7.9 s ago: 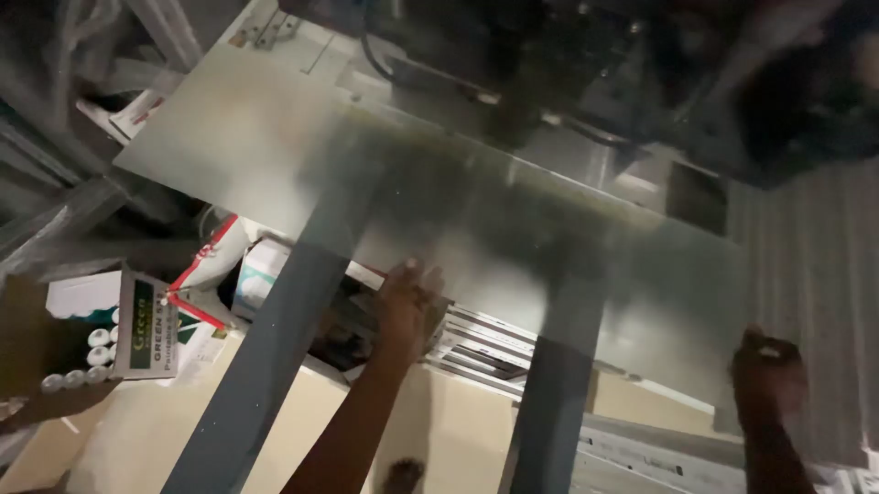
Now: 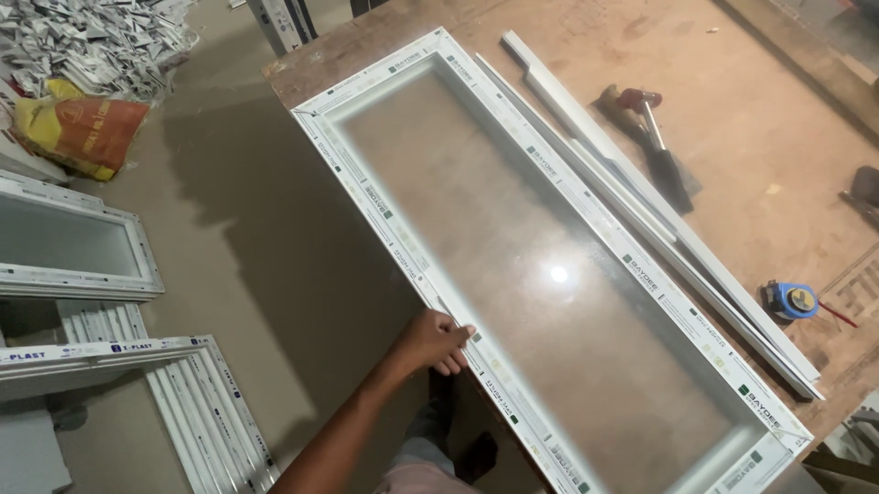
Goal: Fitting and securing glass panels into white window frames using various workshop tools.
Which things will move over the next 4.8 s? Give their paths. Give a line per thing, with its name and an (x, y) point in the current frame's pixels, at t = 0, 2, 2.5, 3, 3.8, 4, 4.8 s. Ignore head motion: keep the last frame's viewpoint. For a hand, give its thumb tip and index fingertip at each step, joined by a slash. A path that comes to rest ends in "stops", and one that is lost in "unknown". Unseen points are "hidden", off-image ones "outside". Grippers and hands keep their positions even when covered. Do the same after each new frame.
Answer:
frosted rectangular glass sheet: (570, 295) (569, 307) (554, 301) (561, 290) (448, 239) (435, 227) (425, 203)
left hand: (471, 328)/(461, 344) (432, 264)/(394, 225) (428, 265)/(390, 225) (420, 259)/(391, 222) (354, 177)/(364, 153) (352, 173)/(362, 150) (346, 191)/(366, 154)

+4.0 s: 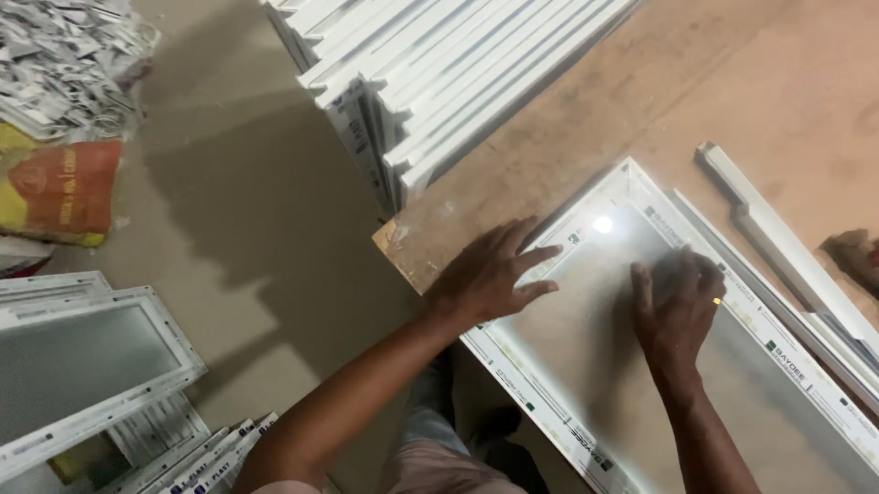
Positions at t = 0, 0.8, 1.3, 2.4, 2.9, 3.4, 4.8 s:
frosted rectangular glass sheet: (742, 432) (735, 405) (732, 413) (744, 421) (783, 462) outside outside
left hand: (553, 291)/(560, 246) (551, 323)/(563, 250) (548, 327)/(565, 251) (553, 277)/(566, 250) (549, 289)/(566, 248) (585, 265)/(591, 221) outside
right hand: (633, 272)/(681, 250) (637, 258)/(680, 240) (639, 259)/(681, 240) (644, 260)/(685, 249) (674, 285)/(732, 267) outside outside

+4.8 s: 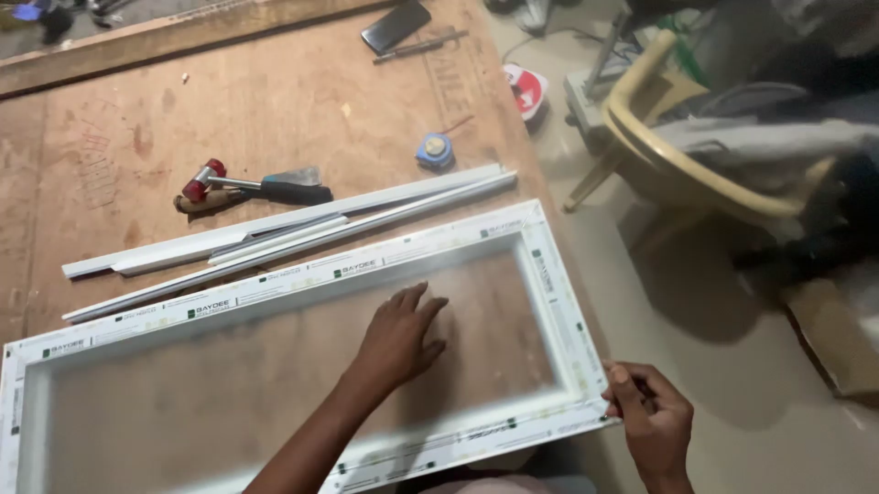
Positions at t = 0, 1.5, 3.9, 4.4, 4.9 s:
frosted rectangular glass sheet: (336, 364) (443, 294) hidden hidden (324, 423)
left hand: (440, 349)/(442, 298) (574, 328)/(518, 324) unknown
right hand: (619, 372)/(610, 368) (678, 176)/(661, 174) outside outside outside

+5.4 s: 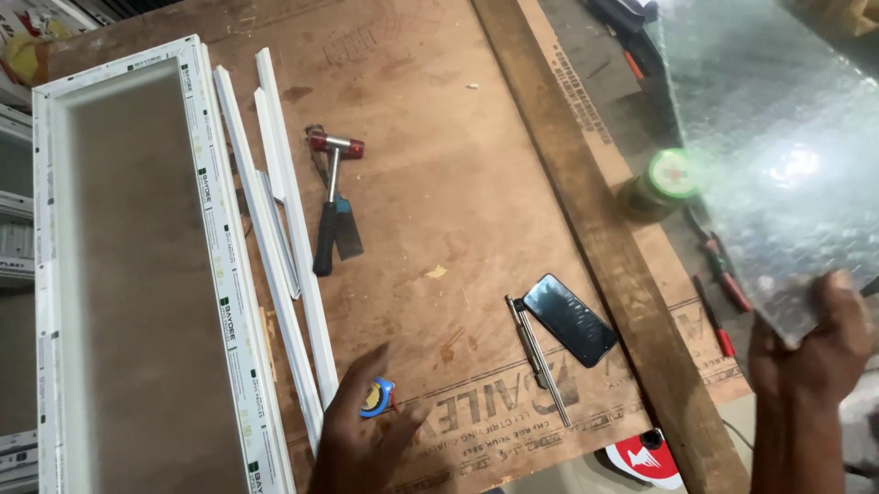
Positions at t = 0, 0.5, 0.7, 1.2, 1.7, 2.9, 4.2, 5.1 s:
hexagon-patterned glass offcut: (776, 158) (516, 237) (400, 279) outside outside outside (174, 213) (170, 369)
glass cutter with black head: (541, 360) (541, 360) (541, 360) (541, 360) (520, 350) (122, 360) (146, 284) outside
slim metal pen-like tool: (530, 354) hidden hidden hidden (549, 313) (225, 304) (224, 269) (219, 251)
left hand: (423, 407)/(391, 354) (456, 327)/(455, 253) (381, 371)/(355, 311) outside outside outside (89, 186)/(117, 188) (186, 316)/(214, 323)
right hand: (823, 295)/(816, 316) (666, 392)/(660, 415) (576, 403)/(561, 406) (571, 337)/(583, 323) (555, 329)/(577, 319) (245, 323)/(263, 315) (231, 273)/(243, 271) (168, 481)/(175, 479)

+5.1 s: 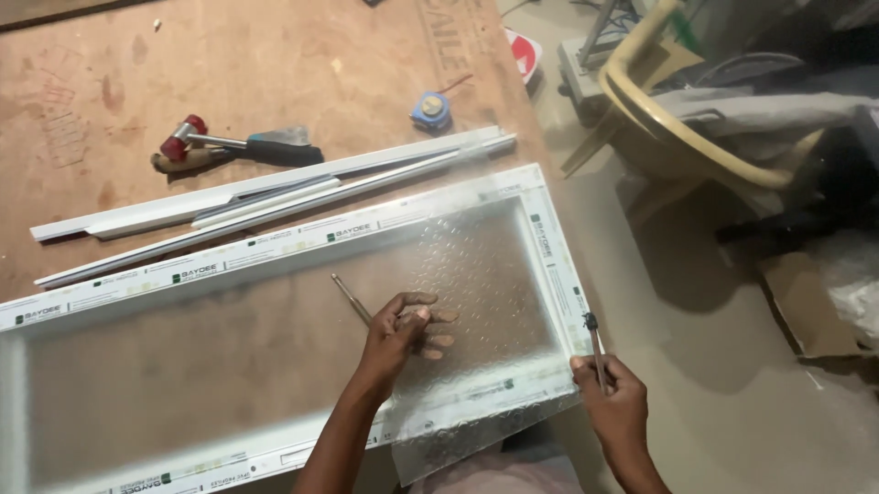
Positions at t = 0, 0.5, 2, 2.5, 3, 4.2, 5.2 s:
hexagon-patterned glass offcut: (474, 322) (488, 319) (493, 297) (488, 292) (465, 322) hidden hidden
glass cutter with black head: (599, 354) (608, 376) (609, 371) (606, 367) (605, 305) (269, 392) (287, 378)
left hand: (424, 310)/(432, 300) (438, 298)/(445, 291) (477, 317)/(421, 271) (479, 315)/(420, 275) (436, 343)/(380, 306) (179, 469)/(143, 420) (155, 463)/(133, 421)
right hand: (577, 365)/(576, 370) (580, 380)/(586, 387) (578, 376)/(586, 386) (578, 374)/(585, 382) (575, 316)/(584, 322) (274, 415)/(289, 369) (295, 409)/(313, 355)

